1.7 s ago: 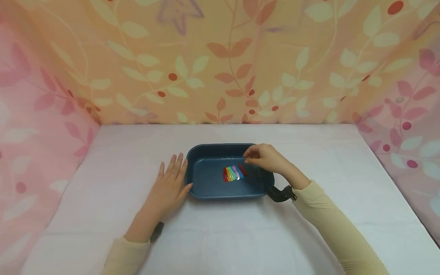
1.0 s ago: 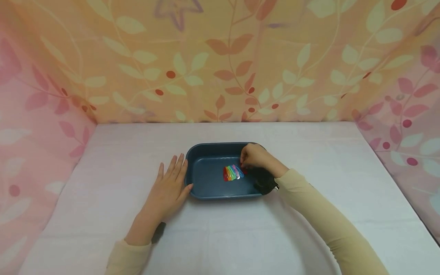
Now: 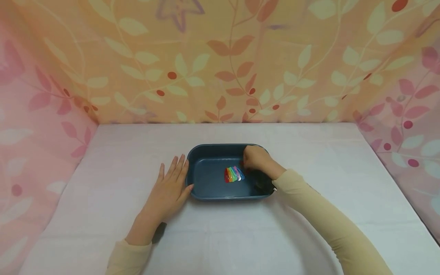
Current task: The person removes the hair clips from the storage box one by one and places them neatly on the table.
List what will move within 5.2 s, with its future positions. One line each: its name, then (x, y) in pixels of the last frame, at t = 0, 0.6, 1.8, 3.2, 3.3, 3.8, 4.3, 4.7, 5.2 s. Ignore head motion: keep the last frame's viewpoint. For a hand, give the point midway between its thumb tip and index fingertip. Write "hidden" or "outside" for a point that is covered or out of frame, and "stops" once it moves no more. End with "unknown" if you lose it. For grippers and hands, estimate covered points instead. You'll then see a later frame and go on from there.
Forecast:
dark red hair clip: (245, 171) (241, 170) (240, 169) (254, 158) (257, 158) (274, 155) (277, 158) (272, 163) (270, 166)
right hand: (245, 166) (241, 169) (242, 170) (255, 159) (259, 158) (275, 157) (279, 160) (273, 164) (272, 166)

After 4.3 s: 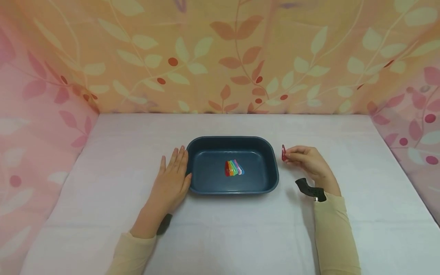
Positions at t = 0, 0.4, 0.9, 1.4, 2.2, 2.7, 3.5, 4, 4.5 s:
dark red hair clip: (284, 154) (278, 158) (276, 160) (275, 161) (275, 161) (275, 161) (275, 161) hidden hidden
right hand: (286, 155) (279, 159) (277, 160) (277, 161) (281, 162) (281, 160) (281, 154) (271, 157) (262, 160)

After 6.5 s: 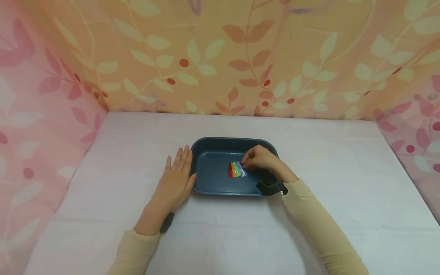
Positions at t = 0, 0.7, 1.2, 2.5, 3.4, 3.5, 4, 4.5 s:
blue hair clip: (245, 171) (246, 172) (246, 170) (245, 169) (243, 163) (244, 163) (249, 156) (262, 154)
right hand: (242, 166) (243, 170) (242, 169) (243, 168) (243, 162) (243, 161) (250, 156) (263, 153)

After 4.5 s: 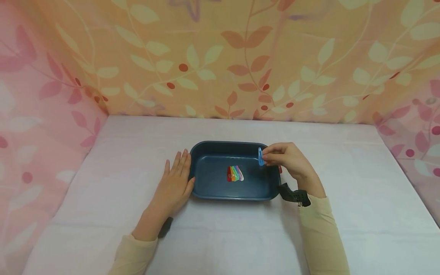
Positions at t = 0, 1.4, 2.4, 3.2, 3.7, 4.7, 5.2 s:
blue hair clip: (261, 157) (284, 156) (286, 162) (284, 164) stops
right hand: (262, 156) (285, 157) (287, 161) (287, 164) (286, 165) (289, 165) (291, 164)

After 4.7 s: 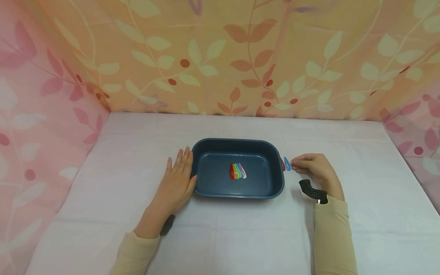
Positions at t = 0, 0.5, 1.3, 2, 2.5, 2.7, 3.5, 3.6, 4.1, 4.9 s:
right hand: (293, 163) (295, 162) (294, 156) (283, 154) (271, 154) (266, 155) (244, 160) (242, 161) (243, 168) (243, 172)

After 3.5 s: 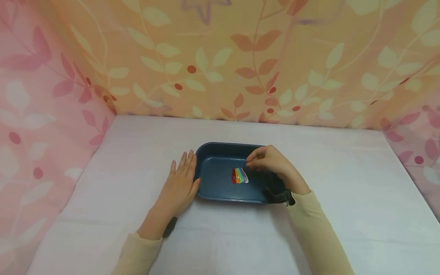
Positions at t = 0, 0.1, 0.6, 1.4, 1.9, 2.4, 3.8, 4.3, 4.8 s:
right hand: (246, 164) (244, 165) (246, 172) (245, 176) (245, 177) (244, 178) (246, 174) stops

